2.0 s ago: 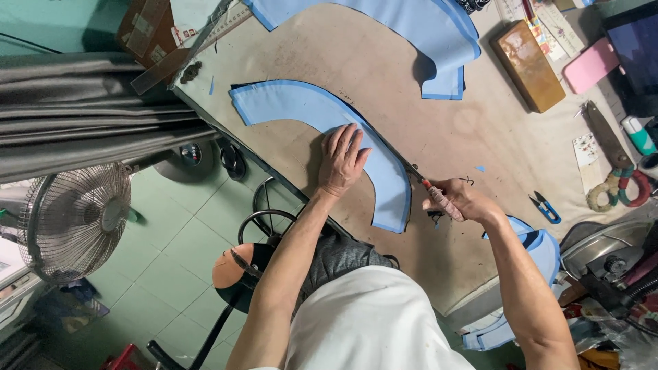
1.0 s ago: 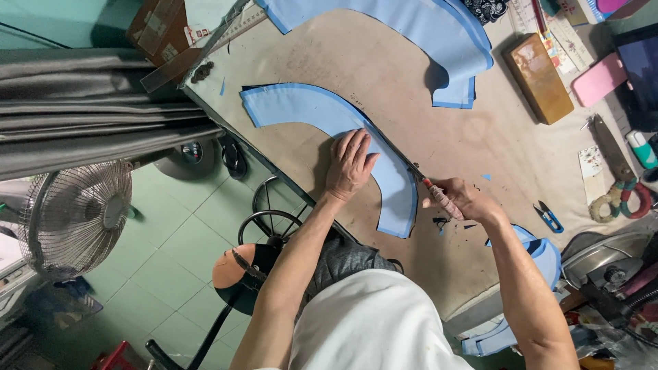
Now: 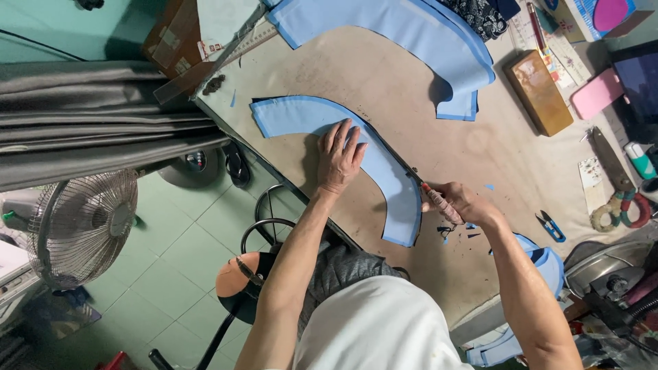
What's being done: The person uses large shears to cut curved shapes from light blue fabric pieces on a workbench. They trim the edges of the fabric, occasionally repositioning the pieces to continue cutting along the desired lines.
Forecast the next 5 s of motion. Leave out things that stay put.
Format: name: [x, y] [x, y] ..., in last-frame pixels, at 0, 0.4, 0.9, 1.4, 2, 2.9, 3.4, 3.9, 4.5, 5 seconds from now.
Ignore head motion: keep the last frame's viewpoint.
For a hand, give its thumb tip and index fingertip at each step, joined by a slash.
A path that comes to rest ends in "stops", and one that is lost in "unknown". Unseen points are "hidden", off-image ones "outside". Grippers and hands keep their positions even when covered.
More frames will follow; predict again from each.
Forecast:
large tailor's shears with wrapped handles: [418, 179] [412, 172] [410, 167] [411, 165] [405, 159] [404, 151] [403, 143] [415, 145] [470, 221] [523, 172]
curved light blue fabric piece: [354, 123] [354, 123] [354, 123] [354, 123] [354, 123] [354, 123] [354, 123] [354, 123] [363, 141] [360, 143]
left hand: [366, 143]/[359, 128] [364, 142]/[355, 126] [363, 142]/[352, 125] [363, 141]/[351, 125] [362, 141]/[349, 125] [361, 140]/[350, 125] [360, 140]/[349, 125] [362, 141]/[350, 125] [408, 169]/[408, 161] [396, 240]/[400, 236]
right hand: [423, 195]/[420, 200] [416, 194]/[418, 201] [413, 184]/[414, 192] [420, 185]/[420, 193] [413, 178]/[415, 186] [414, 167]/[415, 174] [416, 158]/[418, 168] [425, 165]/[429, 179] [465, 244]/[458, 247] [505, 205]/[518, 202]

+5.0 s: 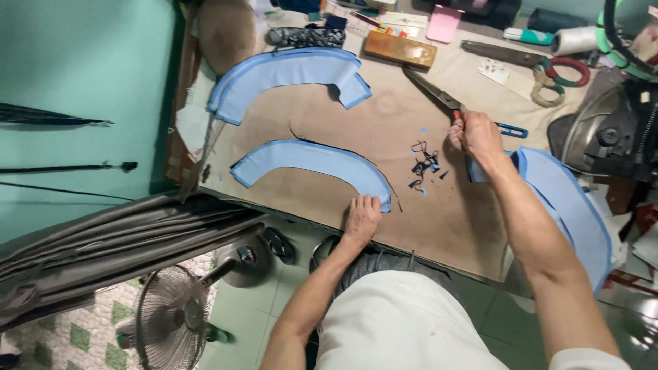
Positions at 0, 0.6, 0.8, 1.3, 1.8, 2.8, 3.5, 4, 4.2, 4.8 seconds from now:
large tailor's shears with wrapped handles: [450, 105] [453, 104] [453, 104] [453, 104] [453, 104] [450, 103] [419, 225] [412, 218] [416, 221] [409, 215]
curved light blue fabric piece: [319, 158] [248, 173] [264, 165] [343, 175] [330, 172] [356, 195] [356, 192] [352, 188] stops
thin dark fabric strip: [350, 151] [350, 151] [381, 167] [417, 166] [404, 153] stops
left hand: [377, 210]/[375, 204] [243, 222]/[235, 216] [283, 203]/[281, 194] [374, 237]/[378, 233] [278, 168]/[265, 161] [332, 179]/[320, 168] [328, 176]/[311, 169] stops
right hand: [455, 136]/[464, 128] [299, 182]/[298, 151] [321, 176]/[344, 142] [418, 189]/[430, 177] [373, 207]/[384, 205] [461, 122]/[461, 119] [434, 228]/[431, 236] [417, 227]/[419, 236] [421, 228]/[424, 238] [413, 223]/[416, 233]

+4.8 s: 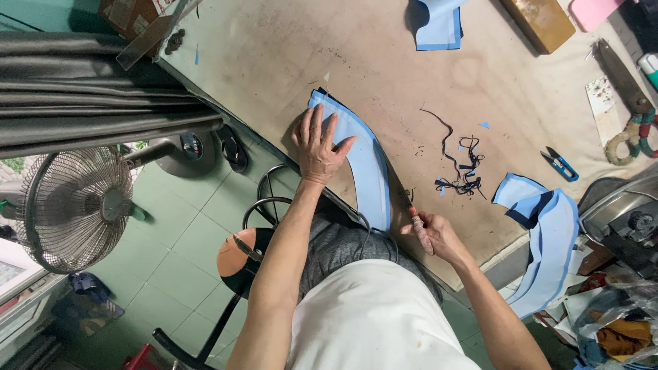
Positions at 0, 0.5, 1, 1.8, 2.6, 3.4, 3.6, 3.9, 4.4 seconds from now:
large tailor's shears with wrapped handles: [410, 208] [411, 205] [411, 197] [411, 183] [409, 168] [407, 158] [406, 154] [402, 149] [395, 142]
left hand: [357, 137]/[337, 115] [357, 137]/[336, 115] [357, 136]/[336, 114] [356, 136]/[335, 115] [355, 136]/[331, 112] [354, 136]/[325, 111] stops
right hand: [409, 215]/[406, 225] [412, 217]/[410, 226] [410, 217]/[415, 224] [412, 206]/[416, 214] [413, 189]/[418, 198] [414, 179]/[418, 186] [413, 175]/[417, 181] [411, 171]/[416, 175] [400, 165]/[401, 165]

